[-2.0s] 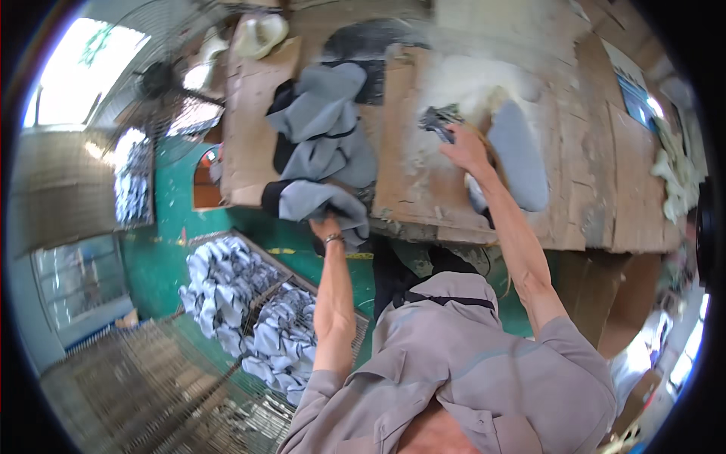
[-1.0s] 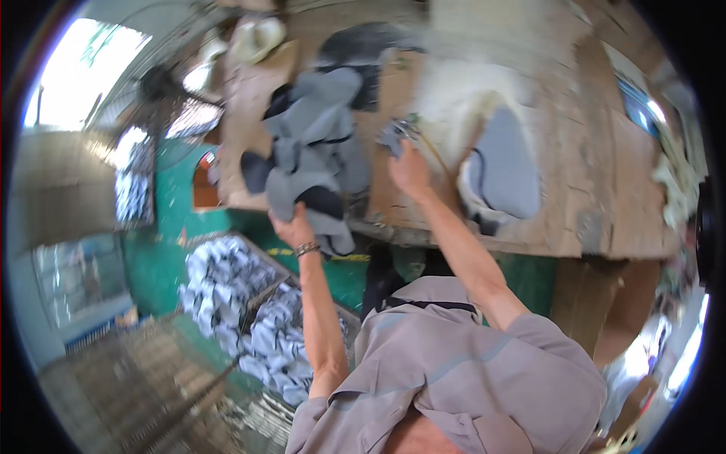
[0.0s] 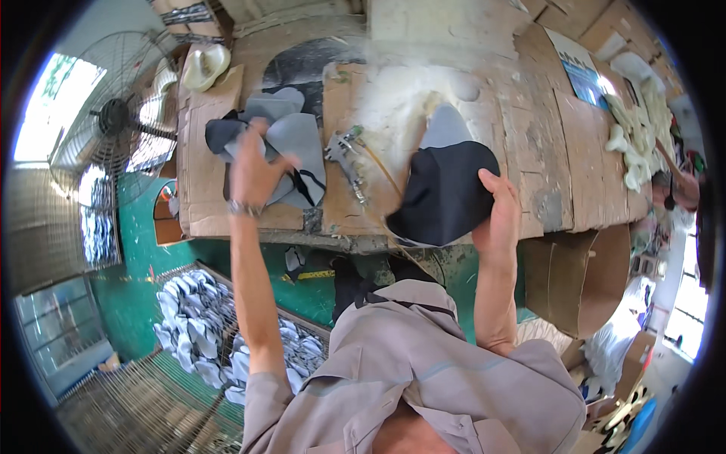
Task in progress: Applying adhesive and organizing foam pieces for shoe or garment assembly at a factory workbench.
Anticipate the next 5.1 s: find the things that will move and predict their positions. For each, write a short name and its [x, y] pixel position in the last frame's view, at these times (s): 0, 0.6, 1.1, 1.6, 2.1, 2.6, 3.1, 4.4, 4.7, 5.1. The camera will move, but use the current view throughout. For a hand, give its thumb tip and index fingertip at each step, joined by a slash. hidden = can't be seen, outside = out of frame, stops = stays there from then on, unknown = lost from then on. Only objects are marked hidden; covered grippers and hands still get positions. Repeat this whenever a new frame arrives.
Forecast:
grey and black fabric piece: [442, 194] [475, 209] [522, 145] [460, 179] [454, 168] [493, 149] [493, 149] hidden hidden hidden
grey and black fabric piece: [298, 153] [298, 153] [298, 153] [298, 153] [298, 153] [321, 155] [411, 164] [450, 184] [457, 159] [471, 156]
left hand: [301, 164]/[261, 123] [390, 165]/[415, 155] [401, 93]/[431, 93] [412, 170]/[409, 172] [317, 164]/[297, 170] [303, 131]/[307, 139] [327, 138]/[351, 131] [403, 175]/[407, 176] [422, 150]/[418, 148] [422, 151]/[417, 143]
right hand: [485, 172]/[473, 165] [472, 193]/[444, 195] [548, 127]/[538, 126] [488, 178]/[484, 184] [486, 167]/[487, 172] [439, 169]/[422, 168] [483, 152]/[467, 154] [492, 202]/[482, 200] [486, 175]/[480, 178] [461, 108]/[468, 117]

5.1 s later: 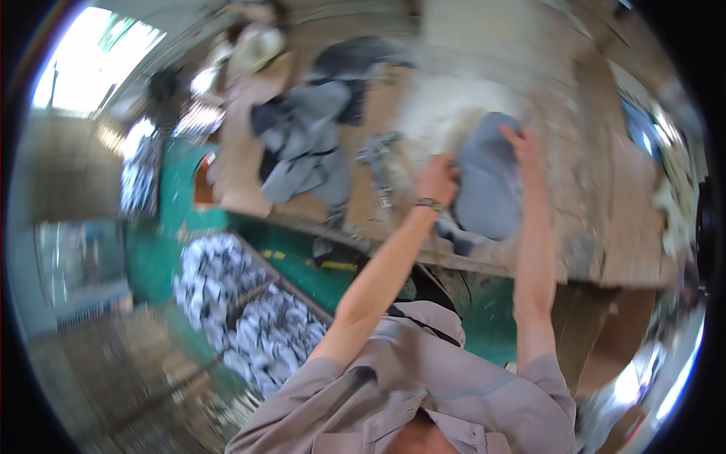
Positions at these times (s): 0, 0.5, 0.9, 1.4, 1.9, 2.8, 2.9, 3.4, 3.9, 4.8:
grey and black fabric piece: [490, 179] [475, 190] [475, 190] [475, 190] [475, 190] [475, 190] [475, 190] [475, 190] hidden hidden
grey and black fabric piece: hidden [250, 134] [250, 129] [253, 173] [427, 180] [508, 163] [516, 147] [471, 213] [474, 178] [477, 188]
grey and black fabric piece: hidden hidden hidden hidden hidden hidden hidden [290, 135] [290, 135] [383, 148]
left hand: [439, 167]/[435, 158] [281, 177]/[269, 181] [276, 144]/[262, 145] [230, 173]/[243, 170] [387, 206]/[422, 188] [445, 123]/[470, 125] [449, 102]/[475, 108] [430, 188]/[432, 190] [418, 162]/[406, 154] [348, 177]/[349, 154]
right hand: [488, 125]/[495, 135] [492, 133]/[497, 123] [394, 238]/[394, 228] [288, 206]/[287, 178] [477, 173]/[471, 158] [561, 170]/[551, 160] [572, 162]/[562, 149] [511, 224]/[505, 221] [510, 199]/[506, 205] [415, 143]/[397, 136]

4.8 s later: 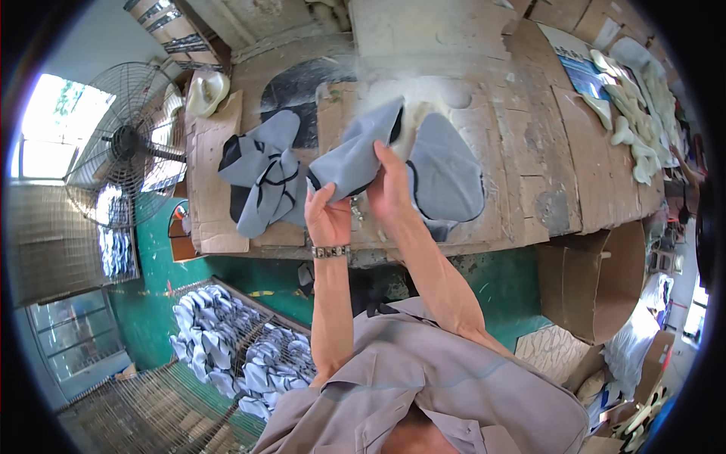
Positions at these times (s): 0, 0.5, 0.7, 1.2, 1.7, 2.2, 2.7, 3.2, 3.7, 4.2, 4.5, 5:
grey and black fabric piece: [355, 154] [443, 150] [454, 154] [449, 183] [438, 172] [446, 169] [452, 167] [452, 167] [452, 167] hidden hidden hidden
grey and black fabric piece: [259, 209] [259, 209] [259, 209] [259, 209] [259, 209] [251, 211] [286, 163] [381, 140] [449, 179] [448, 182] [439, 167] [443, 172]
left hand: [327, 182]/[324, 162] [402, 173]/[430, 163] [425, 175]/[449, 166] [389, 193]/[407, 185] [392, 179]/[393, 184] [275, 178]/[254, 174] [272, 172]/[270, 170] [338, 174]/[335, 165] [400, 177]/[397, 162] [405, 193]/[400, 186] [407, 164]/[398, 160] [289, 188]/[273, 182]
right hand: [382, 141]/[365, 138] [491, 137]/[460, 131] [494, 146]/[472, 134] [505, 197]/[495, 190] [477, 186]/[473, 188] [488, 182]/[485, 185] [344, 216]/[324, 231] [419, 126]/[404, 120] [508, 179]/[482, 170] [488, 201]/[480, 200] [484, 185]/[479, 191] [463, 237]/[461, 238]

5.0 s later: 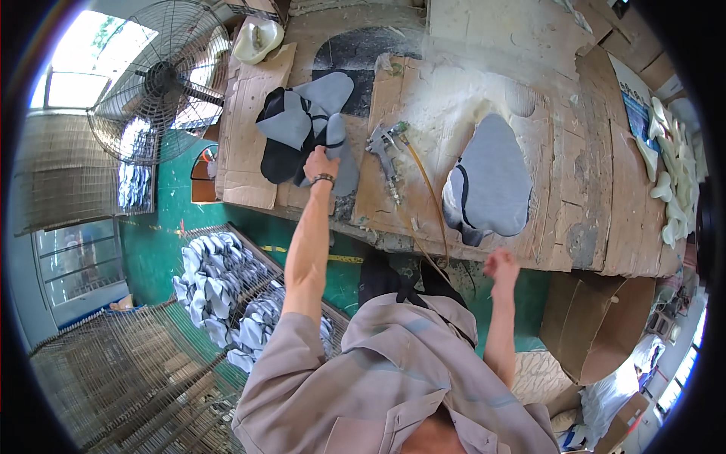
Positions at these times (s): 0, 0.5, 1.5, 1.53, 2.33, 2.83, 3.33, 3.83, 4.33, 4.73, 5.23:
grey and black fabric piece: [337, 162] [403, 147] [499, 178] [488, 172] [499, 183] [499, 183] hidden hidden hidden hidden hidden
grey and black fabric piece: [286, 123] [286, 123] [286, 123] [286, 123] [287, 118] [355, 171] [480, 202] [500, 206] [477, 170] [500, 183] [501, 202]
grey and black fabric piece: [282, 160] [282, 160] [282, 160] [282, 160] [282, 160] [282, 160] [282, 160] [282, 160] [282, 160] [300, 140] [362, 153]
left hand: [335, 154]/[320, 144] [380, 152]/[377, 137] [447, 173]/[440, 174] [447, 168]/[434, 170] [292, 134]/[289, 136] [315, 177]/[329, 173] [387, 165]/[420, 151] [449, 217]/[452, 221] [444, 153]/[443, 152] [342, 134]/[323, 139] [354, 141]/[341, 126]
right hand: [498, 250]/[494, 250] [430, 187]/[405, 182] [527, 202]/[522, 209] [525, 195]/[520, 203] [468, 269]/[467, 267] [356, 230]/[359, 190] [540, 174]/[508, 174] [533, 231]/[521, 232] [511, 179]/[509, 184] [539, 193]/[534, 196] [386, 217]/[380, 208]

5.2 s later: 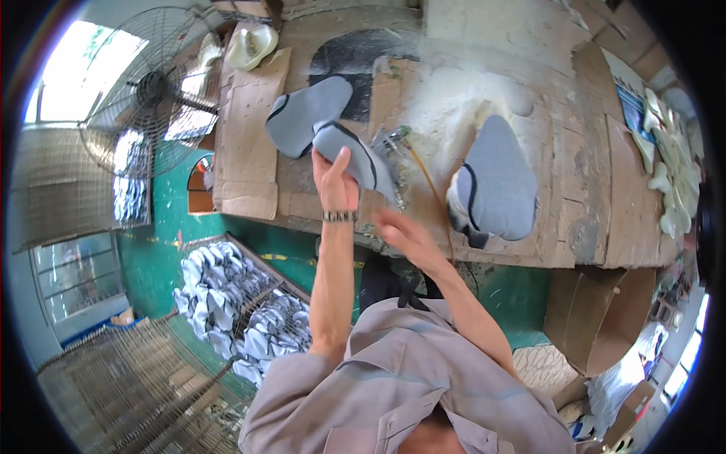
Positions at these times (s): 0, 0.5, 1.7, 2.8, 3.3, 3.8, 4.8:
grey and black fabric piece: [356, 160] [639, 295] [489, 177] hidden hidden hidden hidden
grey and black fabric piece: [306, 116] [306, 116] [306, 116] [491, 181] [474, 171] [500, 177] [500, 177]
left hand: [348, 149]/[333, 134] [352, 142]/[400, 106] [284, 150]/[262, 160] [418, 186]/[436, 174] [442, 159]/[435, 163] [391, 226]/[397, 224] [317, 261]/[319, 267]
right hand: [387, 226]/[379, 216] [525, 167]/[511, 148] [538, 201]/[532, 205] [545, 204]/[535, 207] [516, 187]/[512, 191] [545, 231]/[537, 230] [312, 226]/[301, 205]

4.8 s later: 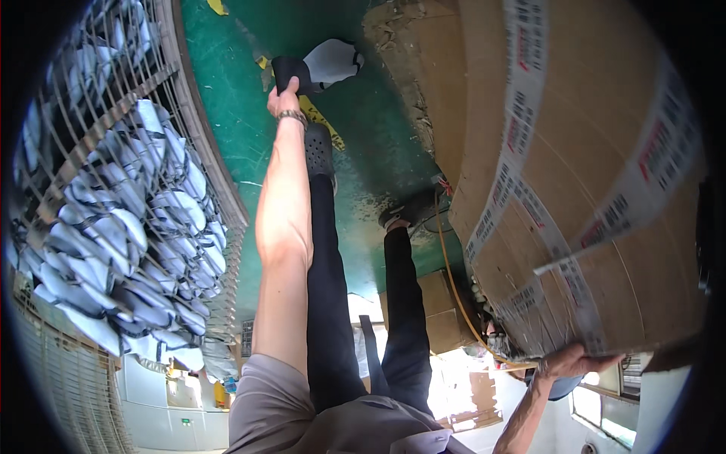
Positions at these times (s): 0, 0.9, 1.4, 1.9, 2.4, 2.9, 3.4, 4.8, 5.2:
grey and black fabric piece: [319, 67] outside [515, 409] [522, 400] [554, 377] [561, 345] [559, 328] [564, 344] [576, 365]
left hand: [296, 82]/[284, 88] outside [534, 426]/[546, 411] [574, 406]/[574, 401] [585, 394]/[584, 388] [591, 360]/[594, 355] [597, 339]/[600, 333] [594, 349]/[606, 345] [601, 352]/[606, 348]
right hand: [583, 344]/[622, 354] outside [520, 442]/[524, 435] [517, 435]/[522, 426] [535, 408]/[541, 401] [542, 371]/[541, 369] [548, 344]/[546, 341] [543, 363]/[542, 359] [569, 391]/[576, 385]

